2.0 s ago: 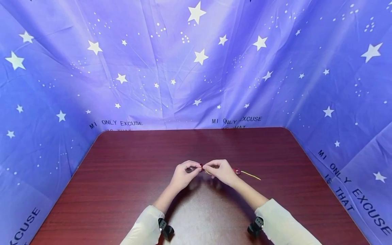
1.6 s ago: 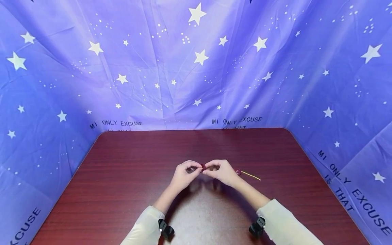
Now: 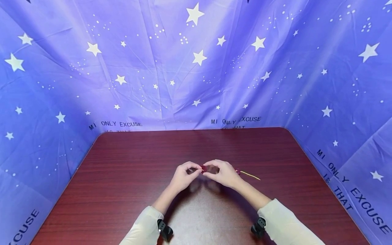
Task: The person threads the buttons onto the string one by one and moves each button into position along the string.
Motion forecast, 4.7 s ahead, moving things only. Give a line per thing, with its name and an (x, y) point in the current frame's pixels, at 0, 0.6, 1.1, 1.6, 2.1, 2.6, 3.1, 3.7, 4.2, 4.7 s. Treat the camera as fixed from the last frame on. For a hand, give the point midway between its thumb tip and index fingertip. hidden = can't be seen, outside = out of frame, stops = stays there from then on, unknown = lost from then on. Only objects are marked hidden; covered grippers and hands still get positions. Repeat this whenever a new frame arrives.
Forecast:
yellow string: (248, 174) (203, 169) (204, 169) (206, 169) (207, 169) (209, 169) (210, 169) stops
dark red button: (204, 168) (207, 168) (209, 167) (212, 167) (214, 167) (217, 167) (220, 168) (222, 168) (225, 168) (227, 167)
right hand: (206, 171) (209, 171) (211, 170) (214, 170) (217, 170) (220, 170) (222, 170) (225, 170) (228, 170) (230, 169)

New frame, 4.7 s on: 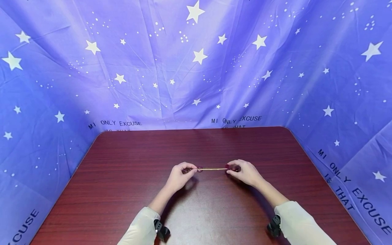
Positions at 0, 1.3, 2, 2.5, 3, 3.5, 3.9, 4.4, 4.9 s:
yellow string: (214, 169) (214, 170) (214, 171) (214, 171) (214, 172) (213, 172) (212, 173) (207, 171) (248, 174)
right hand: (231, 169) (232, 171) (232, 172) (232, 172) (229, 168) (221, 166) (216, 166) (210, 167) (205, 169)

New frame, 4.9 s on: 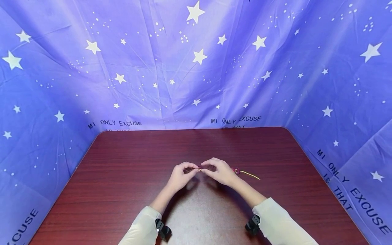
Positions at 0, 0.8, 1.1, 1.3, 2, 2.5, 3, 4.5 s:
left hand: (200, 171) (201, 171) (201, 171) (201, 171) (198, 171) (190, 171) (184, 174) (185, 173)

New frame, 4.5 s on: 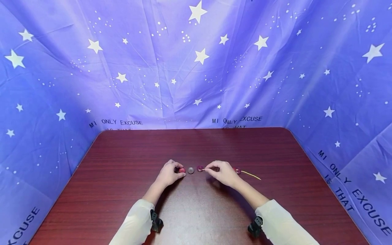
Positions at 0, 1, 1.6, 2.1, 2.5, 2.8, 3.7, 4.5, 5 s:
bright red button: (182, 170) (181, 168) (181, 166) (181, 165) (182, 164) (184, 164) (192, 167) (197, 169) (198, 168)
left hand: (186, 173) (185, 170) (184, 168) (185, 168) (186, 166) (187, 166) (195, 169) (200, 170) (200, 170)

